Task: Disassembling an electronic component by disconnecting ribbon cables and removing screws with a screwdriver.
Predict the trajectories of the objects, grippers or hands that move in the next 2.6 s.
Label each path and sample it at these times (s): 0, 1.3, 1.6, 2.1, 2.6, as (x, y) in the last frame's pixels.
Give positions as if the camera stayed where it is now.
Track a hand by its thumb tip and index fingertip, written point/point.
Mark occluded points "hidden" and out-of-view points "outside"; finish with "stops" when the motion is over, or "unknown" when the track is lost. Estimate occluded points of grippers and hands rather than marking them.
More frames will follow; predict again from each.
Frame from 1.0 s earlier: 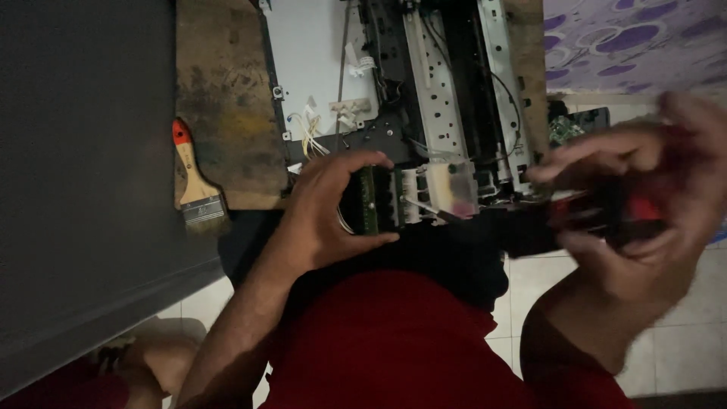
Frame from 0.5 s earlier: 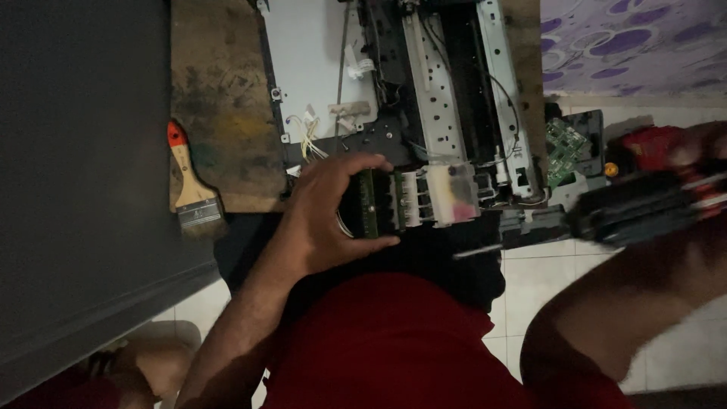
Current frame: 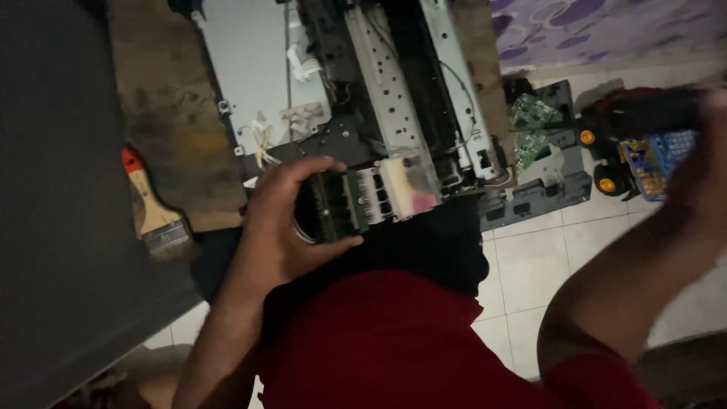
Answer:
black and red multi-bit screwdriver: (659, 116) (629, 141) (544, 180) (507, 162) (509, 149)
right hand: (721, 99)/(696, 97) (617, 145)/(655, 105) (474, 197)/(521, 150) (446, 181)/(482, 138) (452, 171)/(483, 127)

